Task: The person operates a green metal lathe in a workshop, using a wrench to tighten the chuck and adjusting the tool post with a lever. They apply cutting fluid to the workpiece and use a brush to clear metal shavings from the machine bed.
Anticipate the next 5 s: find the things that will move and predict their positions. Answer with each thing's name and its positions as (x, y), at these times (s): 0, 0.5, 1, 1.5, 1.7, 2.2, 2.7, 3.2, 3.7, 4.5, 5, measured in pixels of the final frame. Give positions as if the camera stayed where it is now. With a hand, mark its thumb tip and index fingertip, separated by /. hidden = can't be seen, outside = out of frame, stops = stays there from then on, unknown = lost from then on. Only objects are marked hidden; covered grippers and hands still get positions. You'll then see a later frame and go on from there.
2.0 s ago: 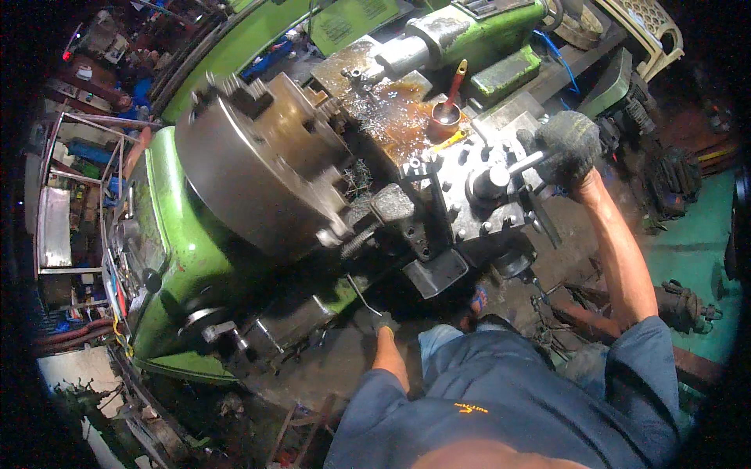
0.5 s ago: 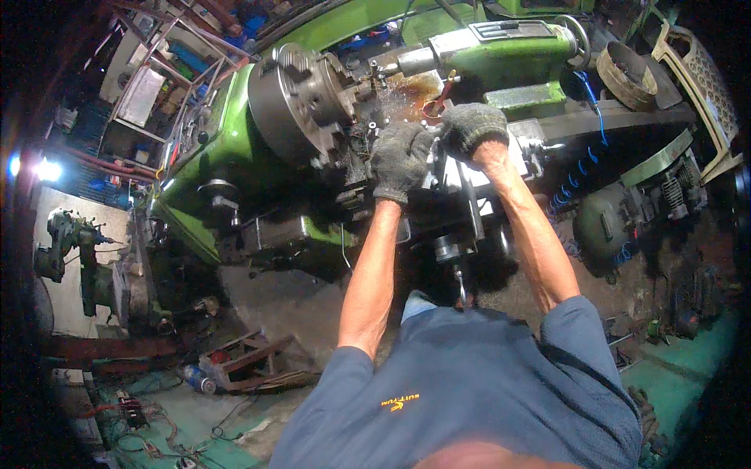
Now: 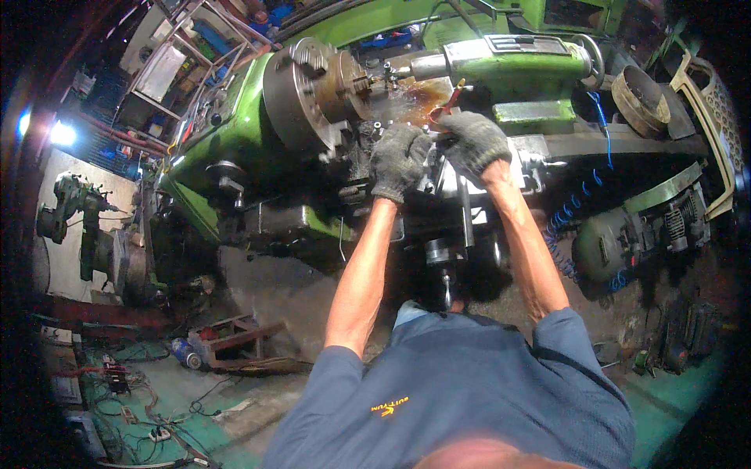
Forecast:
square steel tool post: (405, 162) (406, 161) (411, 159) (416, 162) (416, 165) (422, 167) (411, 162) stops
tool post lever with ball knob: (439, 137) (448, 138) (450, 136) (453, 136) (454, 136) (458, 139) (451, 138) (426, 148) (421, 150) (422, 157) (425, 166)
left hand: (428, 139)/(421, 137) (425, 139)/(417, 137) (425, 139)/(419, 137) (426, 138)/(420, 136) (429, 138)/(422, 136) (435, 143)/(427, 137) (471, 136)/(455, 125) (498, 145)/(486, 153) (501, 160)/(491, 163) (492, 166)/(487, 165) (495, 170)/(493, 166)
right hand: (447, 137)/(445, 124) (553, 200)/(548, 187) (560, 170)/(547, 157) (531, 222)/(526, 227) (527, 226)/(523, 226) (574, 186)/(578, 182) (596, 55)/(608, 57) (595, 58)/(603, 59) (601, 56)/(608, 59) (605, 58)/(614, 62) (607, 60)/(613, 66)

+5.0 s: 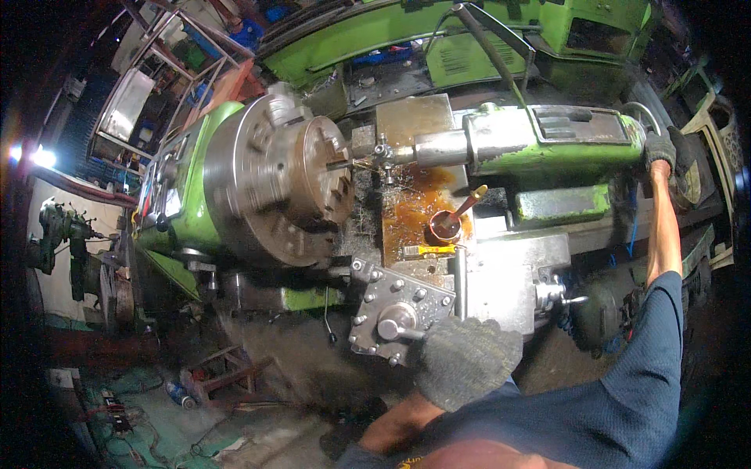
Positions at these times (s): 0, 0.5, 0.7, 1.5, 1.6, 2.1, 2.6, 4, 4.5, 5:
blue air gun with coiled hose: hidden hidden hidden hidden hidden hidden (664, 198) (444, 145) (426, 146) (403, 149)
left hand: (502, 354)/(501, 345) (502, 354)/(505, 347) (503, 355)/(505, 346) (503, 355)/(502, 345) (503, 350)/(502, 344) (481, 336)/(465, 345) (490, 324)/(472, 337) (487, 292)/(468, 305) stops
right hand: (653, 128)/(657, 133) (654, 128)/(659, 129) (654, 128)/(658, 129) (654, 130)/(659, 128) (659, 133)/(663, 130) (626, 170)/(624, 172) (642, 197)/(640, 193) (477, 171)/(478, 153) (471, 170)/(462, 161) (449, 177)/(442, 168)

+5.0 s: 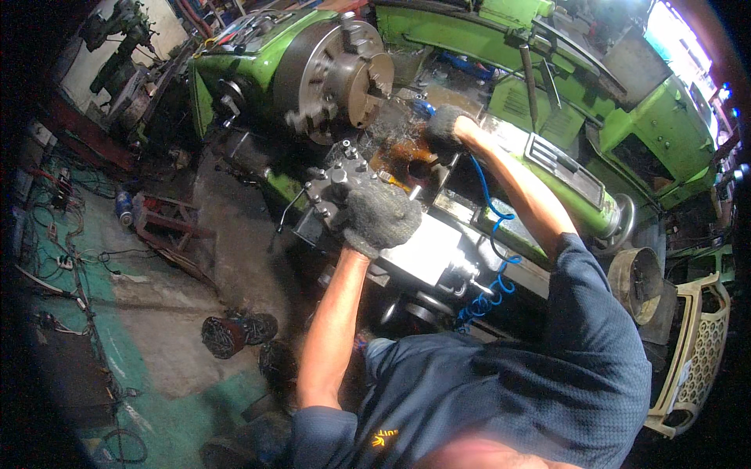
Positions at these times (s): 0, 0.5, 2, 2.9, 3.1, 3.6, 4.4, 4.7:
tool post lever with ball knob: (357, 197) (357, 196) hidden hidden hidden hidden (378, 209) (383, 215)
blue air gun with coiled hose: (425, 109) (424, 108) (603, 302) hidden hidden (579, 260) stops
left hand: (416, 207)/(400, 209) (415, 206)/(401, 208) (399, 216)/(383, 209) (401, 208)/(389, 212) (406, 206)/(392, 215) (406, 210)/(392, 215) (424, 217)/(412, 219) (427, 222)/(416, 221)
right hand: (443, 147)/(442, 139) (437, 153)/(434, 141) (591, 292)/(591, 290) (603, 242)/(605, 237) (585, 235)/(581, 224) (495, 193)/(499, 188) (428, 172)/(429, 166) (430, 174)/(433, 166)

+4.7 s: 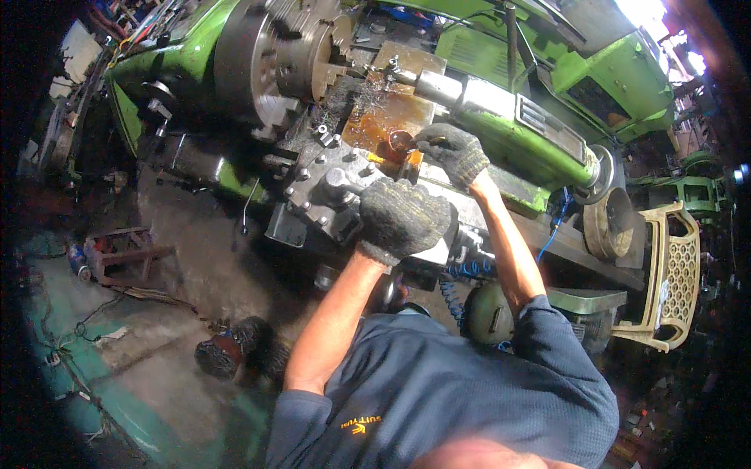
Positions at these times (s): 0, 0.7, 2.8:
tool post lever with ball knob: (356, 190) (379, 196) (395, 248)
red-handled brush: (420, 143) (436, 138) (435, 163)
left hand: (442, 209)/(429, 210) (443, 216)/(438, 214) (230, 213)/(223, 208)
right hand: (422, 148)/(421, 138) (444, 139)/(445, 126) (565, 223)/(568, 224)

